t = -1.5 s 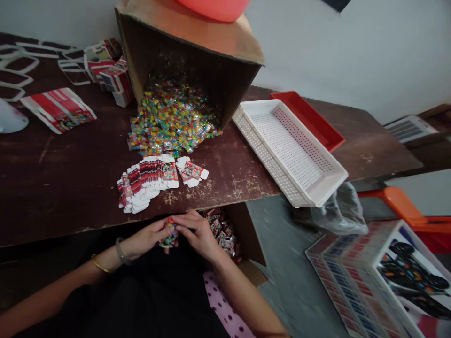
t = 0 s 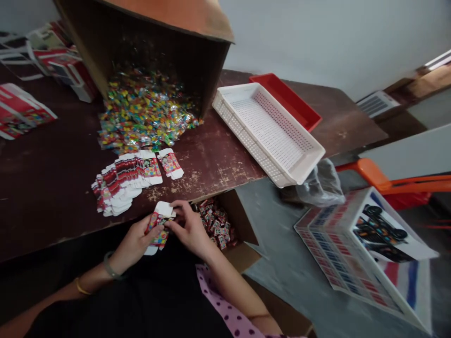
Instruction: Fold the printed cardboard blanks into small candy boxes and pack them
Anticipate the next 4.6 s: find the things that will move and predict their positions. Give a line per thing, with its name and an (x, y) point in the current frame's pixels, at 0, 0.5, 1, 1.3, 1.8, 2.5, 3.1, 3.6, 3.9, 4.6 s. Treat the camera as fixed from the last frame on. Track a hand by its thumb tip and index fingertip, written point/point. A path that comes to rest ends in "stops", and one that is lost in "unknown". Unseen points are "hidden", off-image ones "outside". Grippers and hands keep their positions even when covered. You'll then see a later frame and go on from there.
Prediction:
printed candy box: (159, 228) (154, 265) (139, 270) (136, 266) (115, 241) (139, 218) (149, 217) (150, 224) (150, 220) (156, 218)
heap of colourful candy packets: (147, 113) (147, 113) (147, 113) (147, 113) (147, 113) (144, 117) (157, 122) stops
left hand: (166, 226)/(163, 223) (159, 251)/(159, 249) (147, 263)/(161, 234) (149, 255)/(158, 244) (131, 239)/(138, 231) (149, 216)/(156, 214) (160, 210)/(165, 213) (164, 217)/(166, 213) (152, 202)/(165, 214) (163, 214)/(171, 208)
right hand: (166, 222)/(170, 207) (162, 254)/(161, 246) (147, 261)/(139, 256) (163, 193)/(159, 192) (188, 159)/(187, 151) (164, 132)/(163, 124) (194, 198)/(194, 186) (159, 204)/(152, 198) (164, 203)/(160, 201) (163, 210)/(157, 203)

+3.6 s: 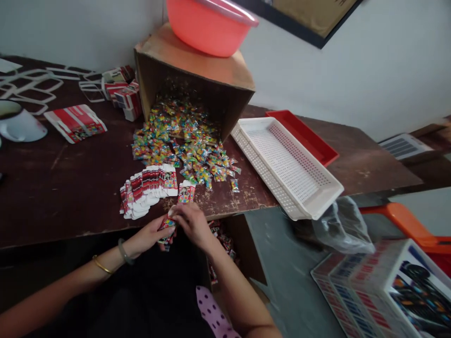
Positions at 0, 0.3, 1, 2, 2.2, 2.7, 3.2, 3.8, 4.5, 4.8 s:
printed candy box: (186, 193) (186, 193) (186, 193) (168, 212) (169, 224) (174, 225) (179, 226) (165, 266) (157, 267) (149, 260)
left hand: (178, 226)/(179, 223) (169, 210)/(178, 224) (178, 223)/(184, 219) (177, 206)/(180, 208) (182, 223)/(179, 222) (187, 233)/(184, 229) (181, 221)/(178, 213) (166, 260)/(172, 256) (162, 263)/(172, 246) (153, 261)/(166, 247)
right hand: (175, 213)/(170, 206) (180, 214)/(176, 211) (179, 219)/(175, 211) (172, 216)/(171, 208) (174, 213)/(176, 205) (174, 223)/(177, 218) (185, 221)/(188, 212) (172, 262)/(169, 259) (160, 270)/(153, 258) (222, 193)/(222, 184)

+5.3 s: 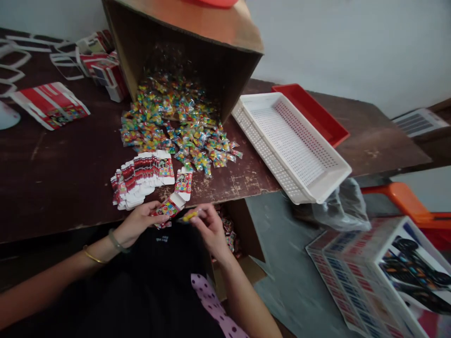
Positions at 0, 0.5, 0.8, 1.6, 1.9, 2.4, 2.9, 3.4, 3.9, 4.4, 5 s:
printed candy box: (184, 181) (184, 181) (184, 181) (184, 181) (184, 189) (171, 196) (184, 194) (158, 220) (167, 228) (167, 261) (153, 268)
printed candy box: hidden hidden hidden hidden hidden hidden (166, 190) (170, 182) stops
left hand: (171, 216)/(170, 212) (174, 213)/(178, 216) (174, 214)/(180, 213) (170, 203)/(175, 194) (163, 203)/(169, 202) (177, 217)/(178, 197) (161, 196)/(165, 193) (171, 224)/(173, 221) (175, 230)/(168, 236) (171, 255)/(174, 250) (165, 243)/(175, 232)
right hand: (195, 214)/(194, 208) (183, 206)/(181, 199) (169, 216)/(166, 209) (187, 215)/(187, 192) (187, 206)/(182, 201) (164, 215)/(176, 192) (184, 202)/(186, 186) (167, 219)/(165, 205) (179, 226)/(178, 221) (179, 249)/(177, 242) (161, 247)/(159, 243)

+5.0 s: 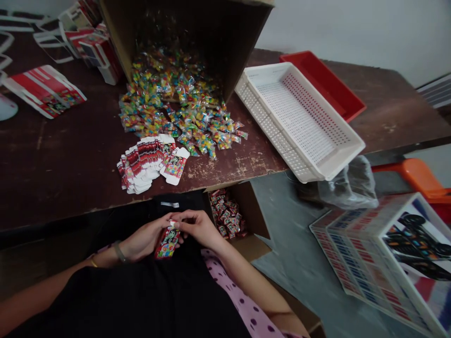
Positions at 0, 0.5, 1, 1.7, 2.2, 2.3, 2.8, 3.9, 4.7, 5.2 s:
printed candy box: (167, 242) (166, 241) (153, 223) (174, 198) (172, 197) (171, 198) (171, 197) hidden hidden hidden
printed candy box: (175, 165) (175, 165) (175, 165) (175, 165) (175, 165) (175, 165) (175, 165) (174, 165) (170, 199) (178, 205)
left hand: (176, 221)/(185, 212) (169, 225)/(180, 214) (152, 227)/(158, 221) (185, 200)/(186, 195) (174, 184)/(183, 196) (175, 188)/(184, 195) (175, 188)/(183, 193) (165, 183)/(167, 182) (178, 204)/(179, 202) (181, 202)/(177, 188)
right hand: (173, 224)/(171, 222) (171, 237)/(163, 229) (203, 171)/(205, 157) (187, 187)/(183, 188) (185, 190)/(183, 185) (181, 192)/(179, 187) (179, 189)/(170, 187) (180, 186)/(181, 168) (168, 196)/(170, 193) (190, 198)/(191, 189)

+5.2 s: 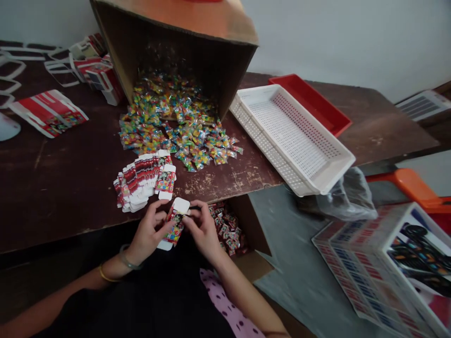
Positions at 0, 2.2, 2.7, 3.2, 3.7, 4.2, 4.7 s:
right hand: (186, 217)/(187, 208) (232, 167)/(229, 160) (195, 208)/(199, 191) (182, 204)/(181, 204) (175, 217)/(172, 210) (176, 219)/(169, 207) (169, 201)/(167, 184)

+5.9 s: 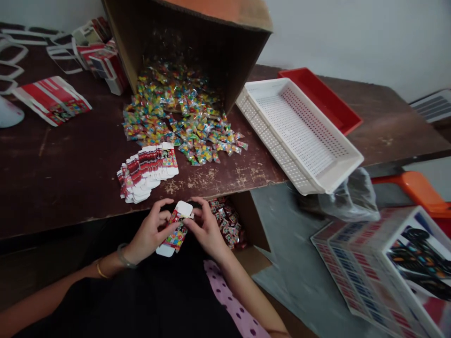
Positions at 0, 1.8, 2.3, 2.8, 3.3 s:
printed candy box: (175, 229) (139, 222) (178, 213) (167, 214) (166, 212)
small clear candy packet: hidden (231, 163) (186, 203) hidden hidden
left hand: (180, 221)/(175, 204) (143, 219)/(150, 211) (186, 218)/(188, 207) (180, 221)/(181, 209) (169, 200)/(180, 205)
right hand: (185, 219)/(189, 202) (227, 171)/(234, 161) (187, 195)/(189, 195) (173, 208)/(170, 209) (187, 203)/(181, 196)

